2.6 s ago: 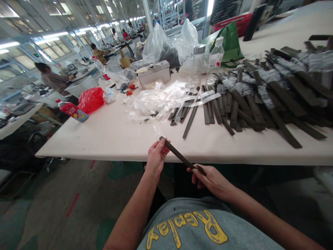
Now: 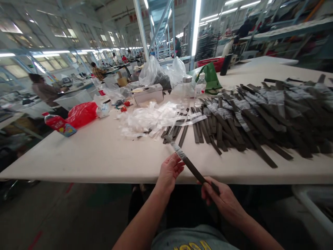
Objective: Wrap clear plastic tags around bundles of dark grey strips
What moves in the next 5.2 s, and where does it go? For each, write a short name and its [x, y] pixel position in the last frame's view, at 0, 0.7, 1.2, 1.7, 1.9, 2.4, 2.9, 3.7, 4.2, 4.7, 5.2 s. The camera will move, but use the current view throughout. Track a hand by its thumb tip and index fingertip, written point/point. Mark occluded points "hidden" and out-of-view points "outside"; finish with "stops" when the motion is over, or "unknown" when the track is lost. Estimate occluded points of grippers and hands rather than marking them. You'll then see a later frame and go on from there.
dark grey strip: [189, 165] [182, 160] [248, 94] hidden hidden hidden hidden hidden hidden hidden hidden
dark grey strip: hidden hidden [289, 141] [228, 132] [226, 133] [213, 152] [196, 157] [186, 183] [160, 193] [154, 204] [154, 203]
clear plastic sleeve: [198, 119] [198, 119] [198, 119] [196, 116] [195, 116] [176, 147] [161, 176] [150, 183] [85, 239] [119, 201] [120, 199]
left hand: [177, 153]/[179, 155] [176, 153]/[176, 154] [169, 173]/[169, 171] [164, 184]/[166, 183] [159, 190]/[160, 188] [171, 175]/[172, 176] [176, 179]/[180, 172] [130, 176]/[130, 179] [107, 208]/[109, 208] [125, 195]/[128, 195] [125, 196]/[128, 196]
right hand: [203, 183]/[198, 186] [201, 182]/[197, 187] [283, 99]/[278, 106] [190, 126]/[192, 123] [186, 126]/[188, 123] [177, 139]/[180, 145] [166, 152]/[168, 158] [170, 156]/[170, 161] [163, 198]/[166, 209] [161, 211]/[166, 220] [162, 210]/[169, 221]

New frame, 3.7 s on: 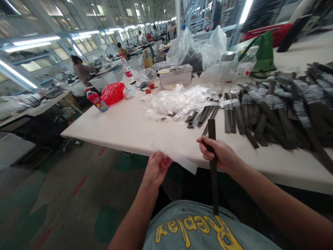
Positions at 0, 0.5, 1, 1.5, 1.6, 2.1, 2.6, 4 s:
dark grey strip: [213, 165] [186, 168] [179, 176] [179, 175] [179, 176] [177, 176] [174, 173] [172, 165]
clear plastic sleeve: [177, 158] [120, 187] [146, 167] [147, 166] [148, 167] [159, 166] [161, 165] [167, 160]
left hand: [159, 148]/[158, 151] [134, 171]/[136, 171] [150, 164]/[152, 165] [150, 165]/[152, 166] [150, 165]/[152, 166] [162, 171]/[165, 168] [156, 164]/[160, 162] [165, 159]/[169, 159]
right hand: [200, 137]/[197, 143] [186, 174]/[186, 183] [181, 184]/[184, 192] [181, 183]/[187, 194] [181, 183]/[186, 194] [174, 182]/[177, 193] [171, 178]/[176, 189] [176, 174]/[177, 183]

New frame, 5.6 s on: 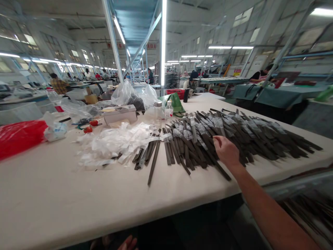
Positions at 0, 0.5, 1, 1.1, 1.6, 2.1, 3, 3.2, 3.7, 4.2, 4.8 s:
dark grey strip with plastic sleeve: hidden [212, 152] [233, 139] [224, 126] hidden hidden hidden hidden hidden hidden hidden
bundle of dark grey strips: [153, 156] [153, 156] [153, 156] [153, 156] [153, 156] [151, 158] [166, 179] [166, 189] [166, 203] [172, 210] [187, 167]
right hand: [214, 140]/[213, 138] [220, 162]/[218, 162] [239, 145]/[237, 145] [235, 138]/[234, 136] [154, 150]/[152, 151] [151, 144]/[155, 141] [162, 180]/[161, 178] [160, 186]/[159, 182] [164, 215]/[158, 218] [166, 217]/[161, 216] [180, 171]/[178, 174]

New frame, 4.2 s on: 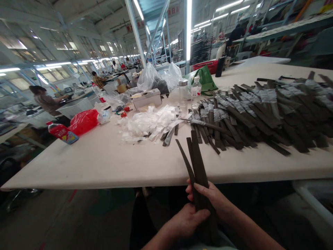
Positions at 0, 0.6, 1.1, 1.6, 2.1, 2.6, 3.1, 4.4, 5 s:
bundle of dark grey strips: [200, 181] [217, 146] [219, 145] [212, 144] [193, 144] [193, 147] [192, 146] [208, 183] [213, 172]
clear plastic sleeve: hidden hidden [172, 126] [178, 129] [186, 157] [187, 161] hidden [183, 142] [193, 154]
left hand: [209, 211]/[215, 211] [168, 141]/[168, 144] [170, 131]/[169, 129] [174, 132]/[174, 137] [169, 162]/[170, 158] [130, 159]/[126, 155] [154, 152]/[157, 157] [180, 145]/[181, 149] [206, 171]/[205, 173]
right hand: [193, 184]/[189, 184] [209, 149]/[207, 152] [210, 149]/[208, 153] [202, 147]/[196, 151] [186, 147]/[185, 149] [187, 149]/[186, 150] [185, 149]/[183, 151] [219, 198]/[217, 201] [209, 180]/[208, 187]

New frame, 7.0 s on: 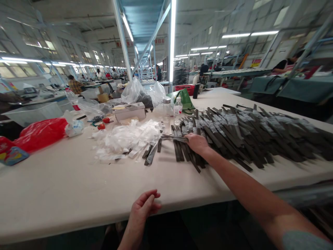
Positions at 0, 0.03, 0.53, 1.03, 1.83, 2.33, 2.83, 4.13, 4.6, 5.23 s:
dark grey strip: [186, 140] [186, 140] hidden hidden [210, 122] stops
bundle of dark grey strips: [194, 149] [192, 149] [195, 128] [215, 149] [178, 162] [161, 167] [181, 174] [178, 212] [175, 222] [174, 216]
clear plastic sleeve: hidden hidden hidden [153, 149] [164, 166] [156, 183] [142, 179] [141, 171] stops
left hand: [155, 194]/[156, 191] [155, 194]/[156, 191] [155, 195]/[157, 193] [151, 159]/[150, 155] [159, 170]/[159, 174] [163, 195]/[163, 193] [148, 185]/[150, 190] [146, 174]/[149, 176] [142, 174]/[146, 174] [144, 176]/[149, 176]
right hand: [186, 139]/[188, 139] [185, 141]/[187, 141] [194, 130]/[197, 130] [204, 149]/[200, 150] [172, 173]/[172, 169] [161, 181]/[159, 176] [177, 184]/[171, 188] [191, 226]/[186, 217] [192, 230]/[185, 220] [189, 224]/[184, 216]

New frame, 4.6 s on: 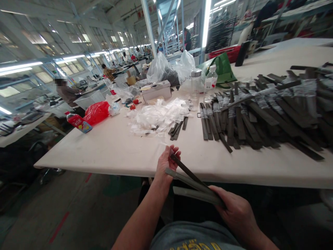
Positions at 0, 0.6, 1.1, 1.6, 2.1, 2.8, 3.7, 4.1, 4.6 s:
bundle of dark grey strips: [199, 187] [198, 183] [199, 185] [197, 184] [200, 184] [194, 169] [182, 164] stops
clear plastic sleeve: [164, 144] [166, 144] [158, 151] [160, 150] [160, 148] [179, 151] [177, 161] [179, 159] hidden
left hand: [168, 146]/[172, 147] [170, 148]/[175, 149] [165, 147]/[172, 147] [167, 147]/[174, 147] [166, 148]/[173, 148] [187, 158]/[195, 162] [179, 156]/[182, 158] [174, 155]/[176, 155] [180, 163]/[179, 161]
right hand: [216, 198]/[209, 189] [213, 193]/[207, 185] [216, 195]/[210, 187] [213, 194]/[207, 187] [212, 196]/[209, 189] [203, 182]/[201, 181] [188, 176]/[189, 180] [189, 176]/[189, 179] [194, 179]/[192, 180]

